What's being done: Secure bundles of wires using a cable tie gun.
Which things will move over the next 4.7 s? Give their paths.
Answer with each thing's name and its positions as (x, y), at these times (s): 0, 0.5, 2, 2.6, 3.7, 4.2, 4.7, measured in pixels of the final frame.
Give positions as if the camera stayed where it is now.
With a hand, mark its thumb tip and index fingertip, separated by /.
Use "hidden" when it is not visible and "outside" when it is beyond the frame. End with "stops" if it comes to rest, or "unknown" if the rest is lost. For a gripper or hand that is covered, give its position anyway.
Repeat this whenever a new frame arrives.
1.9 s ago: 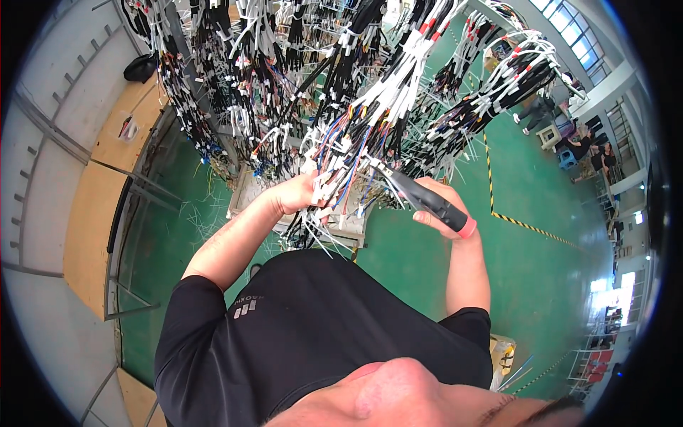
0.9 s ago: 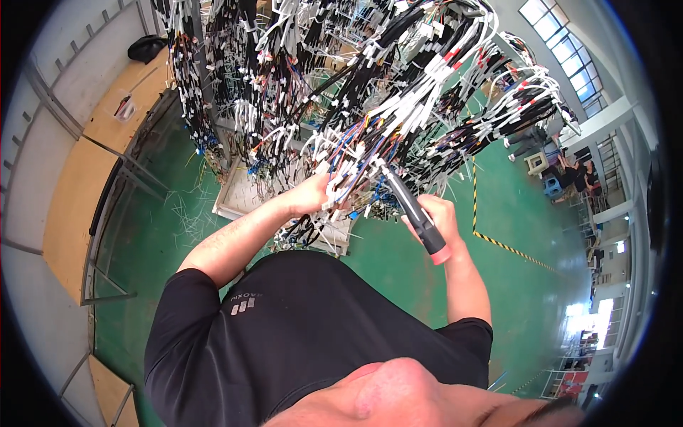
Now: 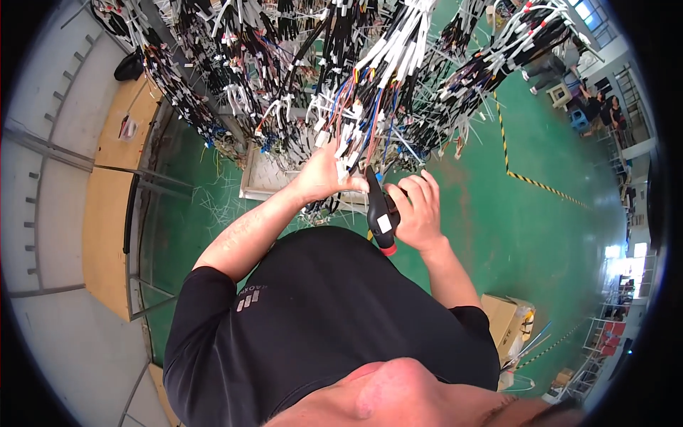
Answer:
black cable tie gun with red cap: (381, 213) (392, 215) (425, 160) (438, 170) (412, 175) (399, 184) (423, 189)
black and white wire harness bundle: (371, 91) (372, 91) (380, 84) (380, 86) (379, 84) (384, 79) (364, 81)
left hand: (368, 189)/(358, 148) (362, 182)/(356, 150) (352, 158)/(361, 153) (348, 152)/(360, 159) (348, 149)/(352, 161) (356, 156)/(350, 148) (343, 163)/(341, 145)
right hand: (394, 203)/(392, 186) (398, 206)/(404, 189) (415, 192)/(396, 166) (424, 194)/(412, 165) (392, 194)/(400, 162) (381, 192)/(402, 184) (406, 192)/(416, 170)

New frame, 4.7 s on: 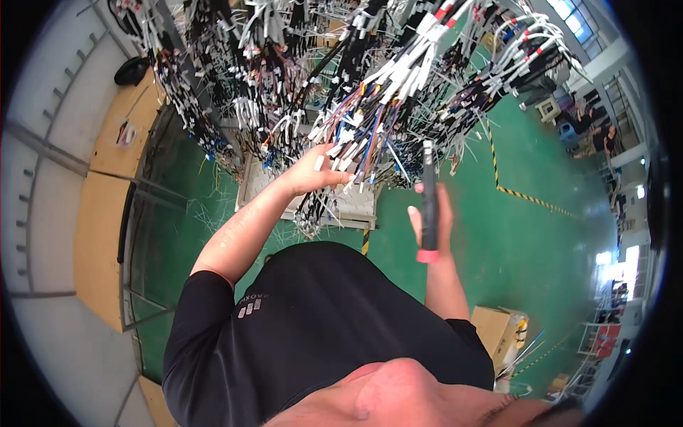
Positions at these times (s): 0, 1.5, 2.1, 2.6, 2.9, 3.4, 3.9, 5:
black cable tie gun with red cap: (429, 203) (412, 194) (414, 184) (399, 192) (399, 194) (391, 201) (394, 209) (396, 173)
black and white wire harness bundle: (376, 101) (356, 105) (359, 108) (356, 105) (349, 104) (355, 105) (355, 109) (406, 101)
left hand: (354, 178)/(351, 161) (336, 161)/(341, 168) (322, 164)/(334, 168) (321, 164)/(320, 189) (317, 169)/(317, 188) (324, 166)/(323, 189) (327, 171)/(337, 175) (393, 179)/(397, 159)
right hand: (413, 205)/(422, 185) (412, 193)/(407, 172) (403, 195)/(396, 166) (394, 196)/(393, 181) (396, 196)/(390, 175) (391, 204)/(392, 190) (394, 204)/(398, 188) (406, 167)/(405, 151)

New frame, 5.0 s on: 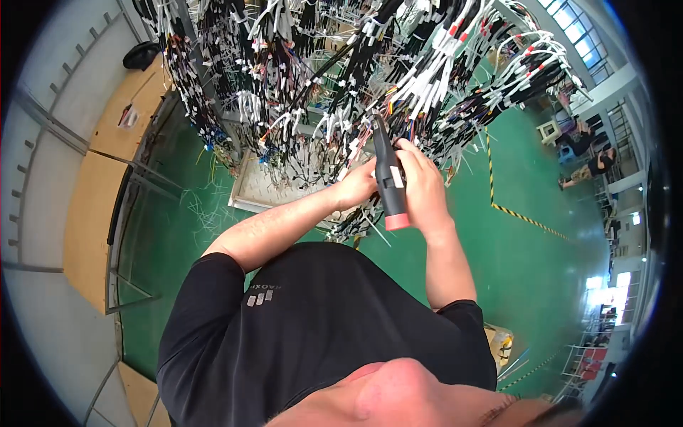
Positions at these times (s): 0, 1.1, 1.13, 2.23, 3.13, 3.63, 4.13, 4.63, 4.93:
black cable tie gun with red cap: (390, 176) (448, 201) (450, 197) (440, 176) (435, 175) (436, 167) (435, 188) (439, 169) (454, 174)
black and white wire harness bundle: (406, 107) (400, 109) (401, 110) (392, 113) (393, 112) (385, 111) (391, 111) (400, 108) (402, 110)
left hand: (386, 183)/(392, 164) (368, 177)/(371, 162) (368, 178)/(371, 162) (373, 182)/(375, 169) (379, 191)/(383, 164) (372, 186)/(377, 159) (375, 184)/(373, 160) (381, 184)/(379, 157) (382, 181)/(380, 164)
right hand: (400, 171)/(400, 155) (421, 216)/(423, 183) (419, 212)/(422, 181) (407, 179)/(418, 165) (408, 182)/(410, 163) (412, 188)/(408, 162) (407, 187)/(419, 174) (407, 170)/(412, 163) (422, 180)/(429, 169)

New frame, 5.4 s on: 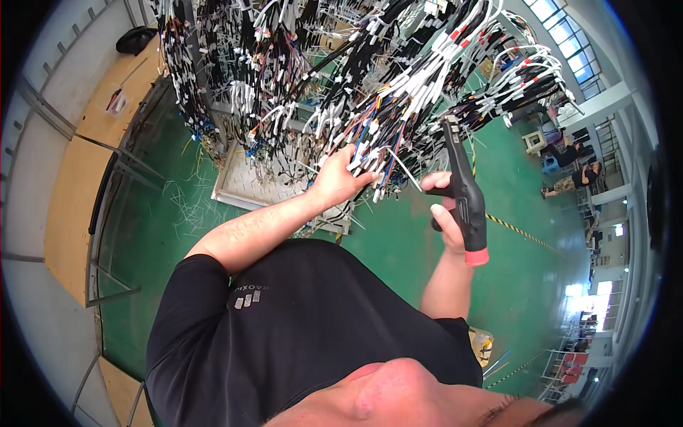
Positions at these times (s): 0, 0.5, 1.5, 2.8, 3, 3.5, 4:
black cable tie gun with red cap: (464, 197) (432, 211) (431, 205) (397, 210) (395, 207) (395, 198) (391, 200)
left hand: (376, 176)/(365, 157) (364, 178)/(361, 162) (355, 173)/(352, 163) (363, 169)/(353, 159) (363, 168)/(355, 158) (360, 165)/(359, 156) (355, 166)/(353, 160)
right hand: (433, 210)/(437, 182) (416, 226)/(420, 200) (415, 226)/(415, 199) (394, 223)/(396, 189) (389, 222)/(396, 189) (405, 211)/(397, 181) (395, 213)/(389, 185)

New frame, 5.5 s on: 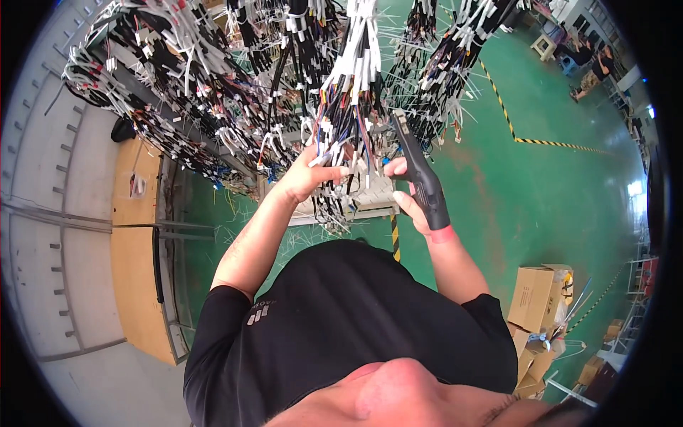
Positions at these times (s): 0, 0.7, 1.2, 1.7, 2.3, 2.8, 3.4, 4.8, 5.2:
black cable tie gun with red cap: (423, 181) (395, 142) (441, 106) (417, 132) (425, 131) (443, 126) (441, 167) (408, 178) (408, 194)
black and white wire harness bundle: (350, 94) (351, 100) (345, 93) (357, 97) (365, 91) (364, 91) (357, 87) (350, 82) (352, 89)
left hand: (349, 171)/(350, 153) (370, 174)/(368, 158) (347, 164)/(342, 159) (374, 167)/(373, 150) (383, 166)/(384, 151) (383, 157)/(381, 153) (365, 152)/(355, 150) (353, 155)/(344, 151) (357, 165)/(355, 155)
right hand: (395, 194)/(398, 172) (374, 150)/(383, 134) (418, 127)/(420, 112) (386, 149)/(381, 132) (396, 151)/(397, 134) (414, 143)/(423, 120) (430, 191)/(424, 158) (415, 181)/(413, 165) (413, 190)/(411, 171)

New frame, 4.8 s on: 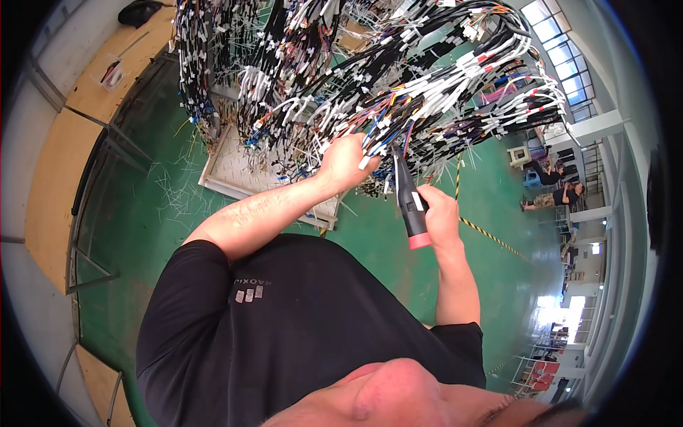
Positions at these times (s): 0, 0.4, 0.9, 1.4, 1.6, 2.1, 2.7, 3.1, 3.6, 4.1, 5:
black cable tie gun with red cap: (409, 200) (405, 211) (370, 210) (406, 203) (395, 193) (347, 188) (321, 203) (313, 196) (282, 190) (350, 226) (384, 253)
black and white wire harness bundle: (408, 105) (404, 110) (403, 117) (381, 109) (369, 102) (378, 112) (344, 122) (370, 129) (366, 129) (356, 153) (371, 140)
left hand: (374, 159)/(365, 152) (374, 169)/(371, 160) (389, 182)/(383, 152) (352, 161)/(358, 146) (328, 144)/(344, 137) (351, 162)/(354, 159) (302, 145)/(311, 125) (271, 244)/(273, 195) (234, 238)/(255, 217) (229, 243)/(262, 250) (266, 243)/(281, 251)
right hand: (413, 203)/(417, 191) (407, 210)/(418, 195) (382, 209)/(389, 192) (386, 207)/(396, 190) (377, 201)/(383, 184) (340, 203)/(338, 181) (308, 217)/(292, 202) (312, 218)/(286, 201) (286, 204)/(250, 183) (328, 230)/(330, 210) (364, 270)/(371, 237)

